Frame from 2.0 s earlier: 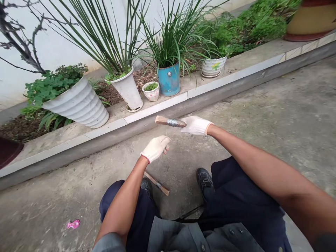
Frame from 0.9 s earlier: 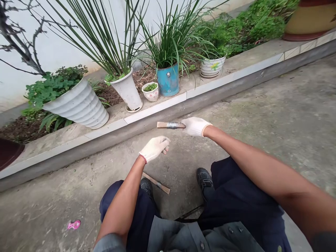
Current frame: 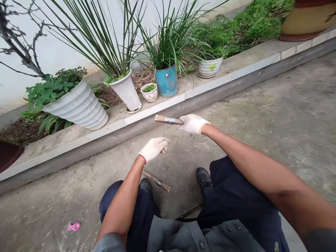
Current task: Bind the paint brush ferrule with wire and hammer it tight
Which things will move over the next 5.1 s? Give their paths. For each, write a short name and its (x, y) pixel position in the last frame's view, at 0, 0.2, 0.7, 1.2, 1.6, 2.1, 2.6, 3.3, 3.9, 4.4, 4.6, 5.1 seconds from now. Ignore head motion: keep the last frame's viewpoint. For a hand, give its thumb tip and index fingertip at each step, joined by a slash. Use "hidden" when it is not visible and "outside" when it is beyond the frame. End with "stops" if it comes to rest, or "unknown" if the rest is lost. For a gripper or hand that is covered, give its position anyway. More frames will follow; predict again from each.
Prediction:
wooden stick with thick wire coil: (176, 122) (179, 130) (180, 136) (180, 132) (181, 141) (181, 129) (179, 135) (181, 139) (177, 125) (181, 143) (176, 126) (183, 143)
thin silver wire: (165, 130) (171, 133) (172, 138) (170, 136) (174, 143) (172, 133) (170, 137) (173, 144) (167, 129) (173, 146) (167, 130) (176, 148)
left hand: (168, 143)/(170, 144) (168, 144)/(168, 150) (166, 140)/(167, 145) (166, 142)/(165, 149) (167, 141)/(165, 147) (168, 145)/(168, 151) (165, 137)/(165, 143) (165, 143)/(165, 149) (168, 142)/(171, 146) (165, 139)/(163, 143) (165, 137)/(167, 144) (165, 141)/(166, 144)
right hand: (181, 128)/(181, 127) (188, 133)/(185, 131) (185, 147)/(181, 145) (189, 134)/(186, 133) (188, 149)/(185, 147) (191, 132)/(187, 130) (184, 143)/(185, 140) (192, 140)/(188, 140) (184, 131)/(183, 129) (191, 147)/(190, 145) (180, 136)/(182, 134) (195, 143)/(192, 143)

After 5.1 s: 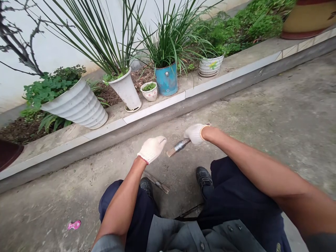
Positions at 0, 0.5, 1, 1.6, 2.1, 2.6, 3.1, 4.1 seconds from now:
wooden stick with thick wire coil: (184, 142) (177, 123) (182, 144) (179, 121) (181, 143) (179, 125) (181, 143) (180, 147)
flat wooden stick with thin wire coil: (156, 183) (156, 183) (156, 184) (157, 177) (157, 176) (156, 170) (157, 172) (158, 182)
thin silver wire: (176, 147) (167, 130) (173, 147) (168, 127) (173, 146) (168, 128) (173, 147) (173, 150)
right hand: (196, 143)/(192, 143) (182, 130)/(183, 129) (195, 144)/(191, 145) (186, 126)/(185, 125) (191, 147)/(190, 146) (187, 129)/(185, 128) (192, 146)/(190, 145) (190, 152)/(187, 151)

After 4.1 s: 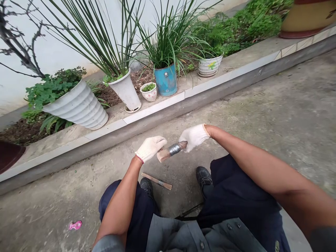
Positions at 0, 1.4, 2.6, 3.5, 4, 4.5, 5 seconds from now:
wooden stick with thick wire coil: (179, 147) (172, 122) (172, 131) (170, 128) (178, 157) (176, 154) (174, 152)
flat wooden stick with thin wire coil: (157, 181) (159, 180) (161, 177) (155, 176) (154, 172) (156, 175) (155, 178)
thin silver wire: (172, 150) (169, 133) (164, 137) (165, 133) (173, 159) (170, 138) (169, 154)
left hand: (166, 143)/(165, 147) (172, 146)/(171, 153) (172, 151)/(172, 156) (172, 144)/(171, 150) (169, 149)/(165, 153) (169, 149)/(166, 153) (166, 151)/(163, 154)
right hand: (189, 152)/(186, 151) (176, 128)/(177, 127) (178, 132)/(176, 130) (174, 132)/(177, 131) (190, 160)/(190, 155) unknown

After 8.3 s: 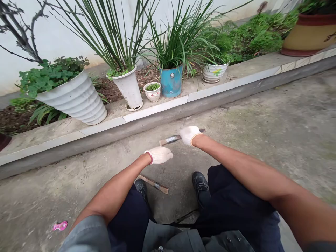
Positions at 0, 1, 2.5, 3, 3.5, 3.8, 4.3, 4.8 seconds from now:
wooden stick with thick wire coil: (178, 137) (177, 137) (181, 151) (176, 127) (179, 151) (174, 132) (178, 141) (174, 131)
thin silver wire: (170, 141) (169, 141) (176, 154) (168, 132) (173, 155) (168, 133) (171, 145) (167, 132)
left hand: (172, 155)/(168, 161) (171, 151)/(166, 157) (172, 152)/(168, 157) (173, 147)/(172, 154) (169, 147)/(164, 154) (168, 141)/(167, 147) (168, 147)/(166, 153) (169, 140)/(169, 147)
right hand: (184, 139)/(183, 139) (184, 139)/(182, 137) (194, 152)/(191, 152) (182, 132)/(181, 131) (191, 152)/(187, 152) (179, 142)/(179, 141) (186, 142)/(183, 141) (178, 142)/(176, 141)

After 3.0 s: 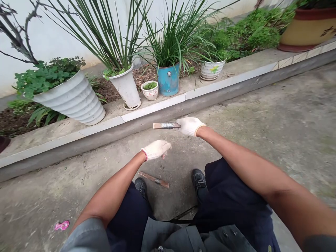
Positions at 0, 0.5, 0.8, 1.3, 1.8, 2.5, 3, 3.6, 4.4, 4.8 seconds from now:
wooden stick with thick wire coil: (174, 125) (177, 149) (172, 130) (176, 139) (171, 130) (175, 136) (176, 149) (177, 133) (173, 125) (176, 137)
thin silver wire: (166, 130) (171, 153) (165, 131) (169, 143) (165, 130) (167, 140) (170, 151) (167, 137) (164, 128) (167, 141)
left hand: (171, 146)/(170, 152) (167, 146)/(162, 152) (165, 139)/(165, 145) (166, 145)/(164, 151) (167, 138)/(166, 145) (165, 142)/(164, 147) (168, 145)/(163, 150) (166, 142)/(165, 148) (164, 140)/(164, 146) (164, 143)/(162, 149)
right hand: (180, 130)/(179, 129) (189, 150)/(185, 150) (177, 140)/(177, 139) (184, 140)/(181, 139) (176, 140)/(174, 139) (184, 139)/(180, 138) (185, 154)/(181, 152) (186, 137)/(182, 135) (178, 132)/(178, 131) (187, 140)/(183, 139)

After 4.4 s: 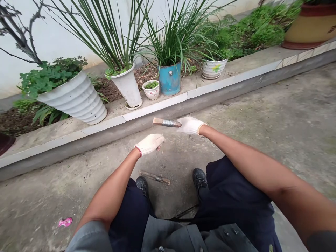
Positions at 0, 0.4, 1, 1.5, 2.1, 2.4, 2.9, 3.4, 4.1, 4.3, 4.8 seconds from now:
wooden stick with thick wire coil: (174, 124) (177, 136) (176, 136) (169, 122) (175, 150) (175, 146) (176, 133) (175, 152) (178, 129) (175, 139) (176, 148)
thin silver wire: (165, 127) (168, 140) (168, 136) (164, 129) (170, 153) (169, 147) (169, 136) (169, 155) (169, 131) (168, 143) (169, 150)
left hand: (165, 139)/(165, 145) (165, 142)/(163, 148) (165, 138)/(164, 143) (167, 139)/(166, 145) (168, 146)/(165, 151) (170, 144)/(168, 148) (171, 145)/(169, 151) (167, 146)/(162, 151) (168, 141)/(167, 146) (166, 140)/(164, 147) (168, 142)/(164, 148)
right hand: (179, 131)/(179, 130) (188, 139)/(184, 138) (182, 146)/(180, 143) (170, 132)/(171, 131) (185, 149)/(182, 149) (182, 153)/(180, 150) (183, 136)/(181, 134) (186, 151)/(183, 151) (184, 132)/(182, 131) (182, 141)/(180, 139) (185, 151)/(185, 149)

